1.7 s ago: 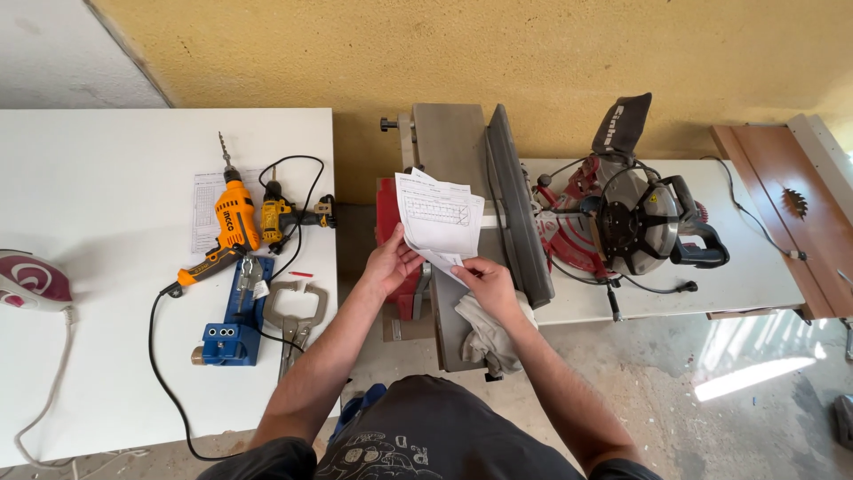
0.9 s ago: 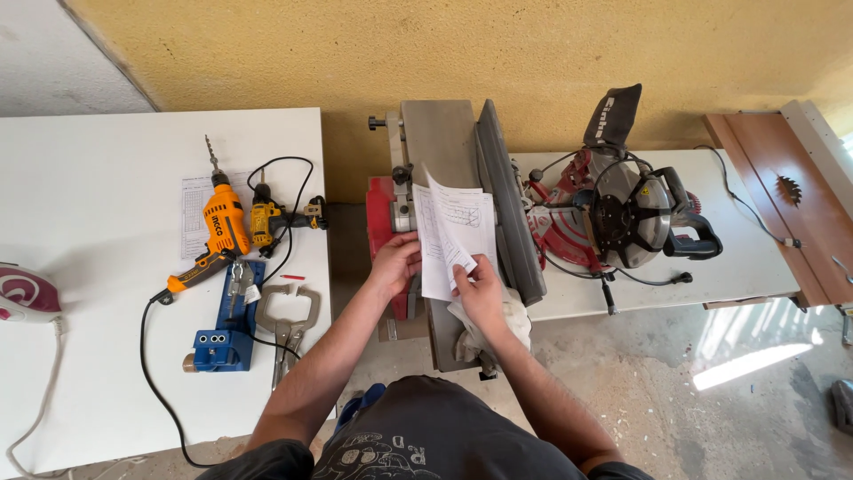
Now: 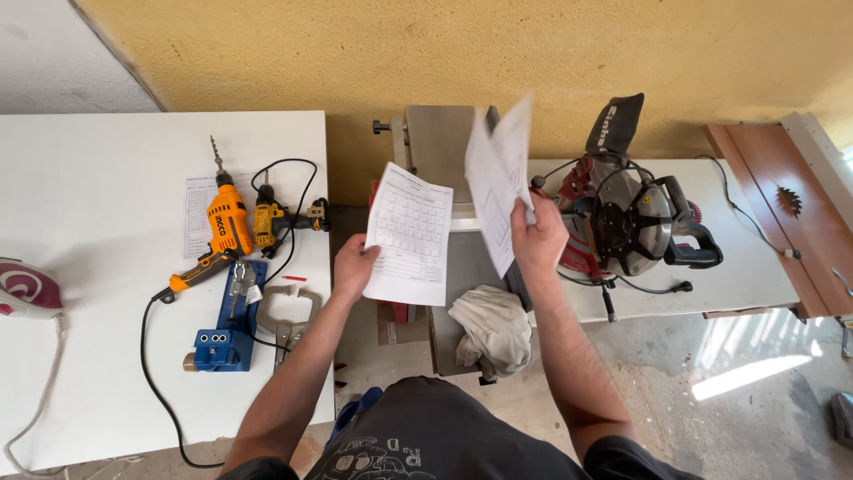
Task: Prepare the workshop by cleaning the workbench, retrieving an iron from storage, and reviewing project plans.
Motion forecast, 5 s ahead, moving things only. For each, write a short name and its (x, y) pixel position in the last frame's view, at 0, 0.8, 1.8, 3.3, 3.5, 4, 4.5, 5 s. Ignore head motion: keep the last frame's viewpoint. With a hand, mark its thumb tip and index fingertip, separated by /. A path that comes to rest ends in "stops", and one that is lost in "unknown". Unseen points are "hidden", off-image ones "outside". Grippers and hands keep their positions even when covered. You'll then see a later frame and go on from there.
bunch of printed plan sheets: (498, 180) (464, 197) (464, 197) hidden hidden hidden hidden hidden
printed sheet with cutting diagram: (409, 237) (306, 248) outside outside outside outside outside outside
left hand: (382, 250)/(378, 242) (291, 282)/(289, 268) outside outside outside outside outside outside
right hand: (522, 204)/(521, 202) (403, 239)/(413, 226) (259, 477)/(249, 471) outside outside outside outside outside

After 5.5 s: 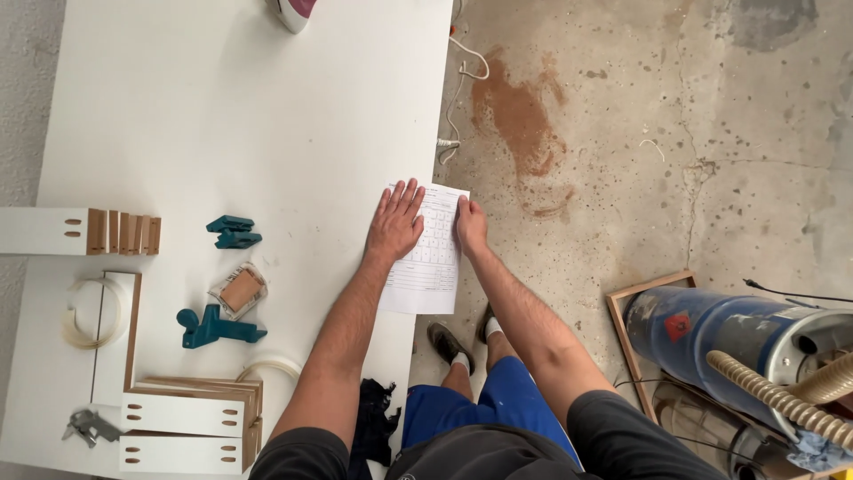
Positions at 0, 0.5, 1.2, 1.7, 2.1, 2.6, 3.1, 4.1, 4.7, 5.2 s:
printed sheet with cutting diagram: (424, 249) (420, 251) (422, 247) (417, 249) (414, 248) (414, 250) (412, 247) (407, 244) (405, 242) (406, 228)
narrow printed paper strip: hidden hidden hidden hidden hidden hidden hidden (434, 237) (440, 278) (539, 256)
left hand: (422, 216)/(425, 187) (424, 217)/(426, 187) (422, 216)/(425, 186) (421, 214)/(423, 186) (420, 214)/(423, 185) (419, 221)/(419, 201) (422, 227)/(417, 202) (422, 227)/(417, 201) (422, 227)/(416, 201) (435, 239)/(414, 206)
right hand: (458, 197)/(454, 206) (450, 202)/(443, 211) (448, 208)/(439, 224) (444, 235)/(435, 239) (435, 236)/(428, 241) (443, 256)/(434, 260) (435, 257)/(428, 265) (437, 251)/(428, 259) (448, 282)/(442, 291) (556, 245)/(555, 256)

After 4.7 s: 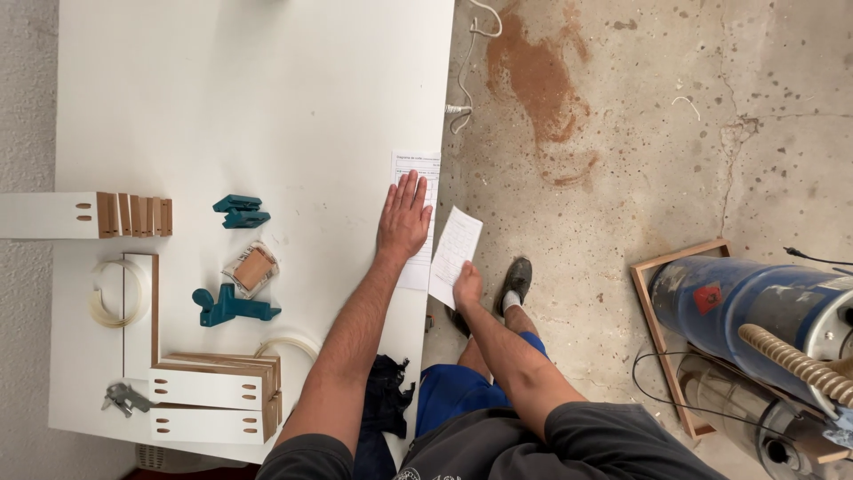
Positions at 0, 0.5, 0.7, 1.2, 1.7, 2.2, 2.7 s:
printed sheet with cutting diagram: (414, 221) (416, 207) (430, 185) outside outside outside outside
narrow printed paper strip: (454, 256) (557, 231) (614, 209) outside outside outside outside
left hand: (432, 205)/(425, 177) (446, 216)/(423, 183) (436, 197)/(438, 184) outside outside outside outside
right hand: (463, 260)/(457, 269) (576, 219)/(574, 230) (629, 192)/(627, 206) outside outside outside outside

